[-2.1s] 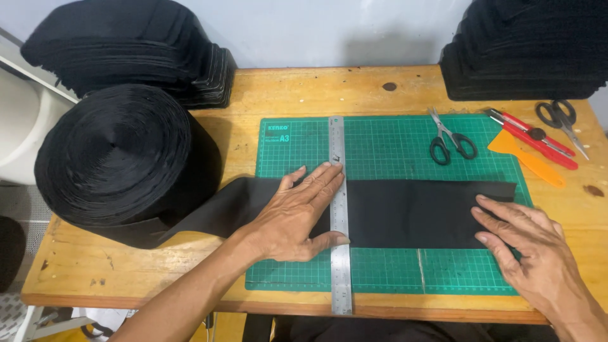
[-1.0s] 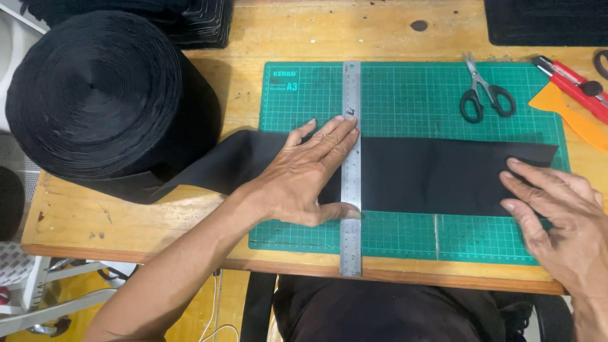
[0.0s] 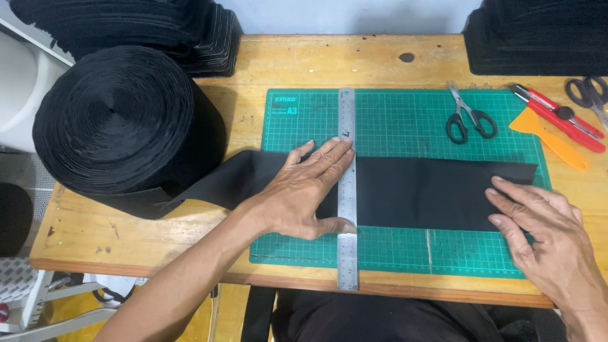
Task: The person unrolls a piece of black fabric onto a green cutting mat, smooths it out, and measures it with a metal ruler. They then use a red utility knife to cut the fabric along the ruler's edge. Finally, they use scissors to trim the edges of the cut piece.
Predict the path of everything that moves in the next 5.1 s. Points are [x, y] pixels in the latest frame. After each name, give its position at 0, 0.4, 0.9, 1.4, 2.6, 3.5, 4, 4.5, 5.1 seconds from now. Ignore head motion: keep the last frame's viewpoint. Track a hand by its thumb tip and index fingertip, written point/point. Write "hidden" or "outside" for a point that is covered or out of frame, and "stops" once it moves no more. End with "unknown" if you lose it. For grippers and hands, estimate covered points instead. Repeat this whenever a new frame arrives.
red utility knife: [561, 117] [561, 117] [561, 117] [561, 117] [561, 117] [560, 114] outside [588, 141] [541, 222]
left hand: [352, 231]/[354, 150] [352, 231]/[353, 151] [353, 232]/[354, 152] [351, 230]/[353, 150] [349, 220]/[352, 150] [350, 221]/[348, 175] [353, 222]/[350, 171] [352, 213]/[352, 164] [351, 215]/[352, 170]
right hand: [493, 220]/[487, 195] [493, 221]/[486, 196] [491, 221]/[493, 196] [354, 292]/[386, 246] [338, 296]/[348, 252] [572, 105]/[575, 102] [603, 92]/outside unknown

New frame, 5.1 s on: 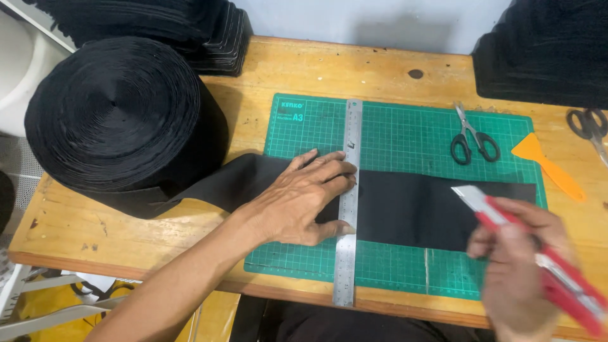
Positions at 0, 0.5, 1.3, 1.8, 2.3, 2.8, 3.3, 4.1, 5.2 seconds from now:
red utility knife: [537, 256] [406, 223] [383, 218] [368, 222] [361, 226] [355, 234] [353, 243] [352, 272] [348, 301]
right hand: [506, 224]/[503, 203] [377, 212]/[390, 181] [361, 206]/[375, 177] [351, 206]/[363, 179] [348, 213]/[359, 184] [345, 219]/[359, 190] [346, 228]/[359, 199] [346, 258]/[361, 224] [347, 290]/[359, 254]

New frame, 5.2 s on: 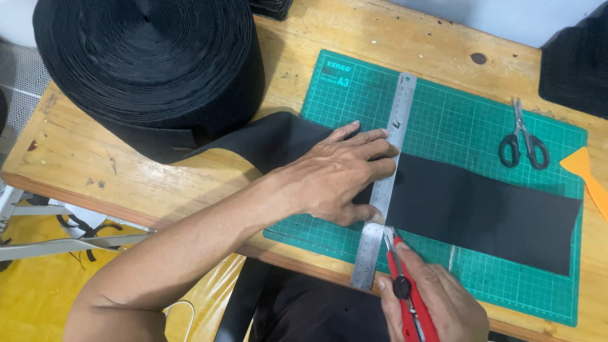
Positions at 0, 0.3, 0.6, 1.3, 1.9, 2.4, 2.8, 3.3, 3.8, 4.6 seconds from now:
red utility knife: [407, 294] [451, 261] [448, 205] [426, 217] [487, 267] [423, 283] [416, 282] [394, 295] outside [587, 188]
left hand: [376, 221]/[389, 176] [375, 221]/[387, 176] [374, 221]/[389, 176] [375, 221]/[389, 176] [375, 222]/[385, 178] [378, 221]/[389, 176] [379, 222]/[387, 176] [375, 222]/[388, 175] [380, 219]/[393, 171] [397, 217]/[403, 174]
right hand: [379, 276]/[398, 241] [413, 232]/[442, 200] [413, 187]/[435, 157] [395, 200]/[415, 170] [442, 235]/[473, 212] [396, 254]/[416, 235] [388, 255]/[411, 235] [376, 273]/[392, 249] [602, 229]/outside outside

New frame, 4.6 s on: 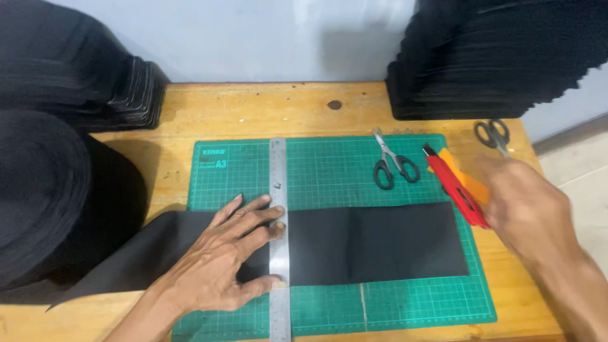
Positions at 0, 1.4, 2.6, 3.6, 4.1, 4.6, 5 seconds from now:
metal ruler: [278, 241] [272, 245] [295, 225] stops
rectangular black fabric piece: [375, 244] hidden hidden hidden hidden [330, 200] [301, 200]
long black fabric strip on a roll: [147, 253] [147, 253] [136, 257] [127, 230] [139, 211] stops
left hand: [280, 283]/[281, 237] [269, 285]/[272, 236] [239, 261]/[237, 243] [211, 126]/[207, 102] [235, 145]/[235, 151] [329, 181]/[315, 164] [330, 164]/[333, 150]

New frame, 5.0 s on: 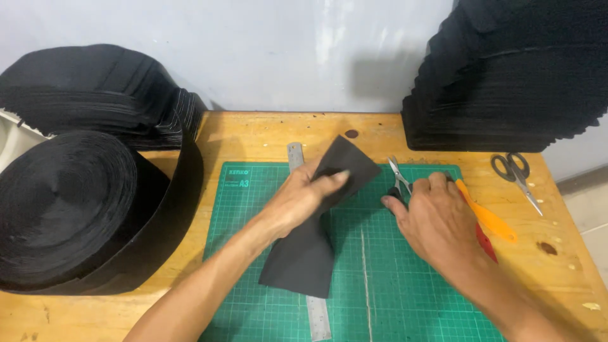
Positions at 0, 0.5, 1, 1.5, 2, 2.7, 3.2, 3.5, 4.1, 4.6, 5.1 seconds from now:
black-handled scissors: [402, 184] [406, 192] [419, 169] [397, 190] [402, 185] [380, 212] [382, 213] [380, 214] [403, 199] [403, 195] [385, 210]
rectangular black fabric piece: [313, 219] [307, 211] [310, 198] [319, 220] [314, 213] [299, 201] [300, 202] [301, 206] [310, 217] [314, 207] [306, 201]
left hand: [342, 187]/[346, 174] [340, 191]/[336, 174] [345, 186]/[345, 172] [375, 190]/[345, 162] [364, 199]/[352, 187] [345, 187]/[330, 178] [346, 188]/[332, 179] [350, 193]/[332, 186] [361, 207]/[353, 195] [352, 186]/[334, 180] [341, 183]/[333, 169]
right hand: [389, 206]/[421, 199] [405, 211]/[427, 203] [394, 195]/[411, 174] [379, 210]/[396, 181] [387, 204]/[395, 187] [382, 230]/[377, 240] [383, 228]/[381, 240] [379, 230]/[378, 241] [388, 225]/[381, 218] [389, 218]/[389, 203] [383, 232]/[375, 234]

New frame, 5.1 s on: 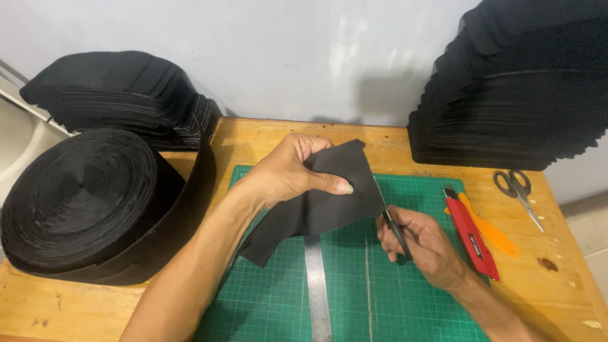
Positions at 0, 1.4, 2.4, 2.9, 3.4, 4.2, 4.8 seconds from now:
black-handled scissors: [389, 219] [398, 221] [394, 220] [397, 220] [412, 206] [443, 187] [452, 190]
rectangular black fabric piece: [315, 204] [323, 213] [325, 223] [325, 223] [328, 220] [292, 186] [329, 223]
left hand: [350, 189]/[342, 176] [358, 180]/[356, 188] [364, 194]/[361, 200] [365, 195]/[365, 199] [366, 194]/[346, 195] [314, 138]/[315, 141] [368, 183]/[366, 180]
right hand: [388, 240]/[379, 241] [390, 236]/[371, 227] [389, 229]/[381, 238] [391, 233]/[394, 244] [412, 214]/[396, 229] [446, 201]/[437, 221] [413, 205]/[422, 185]

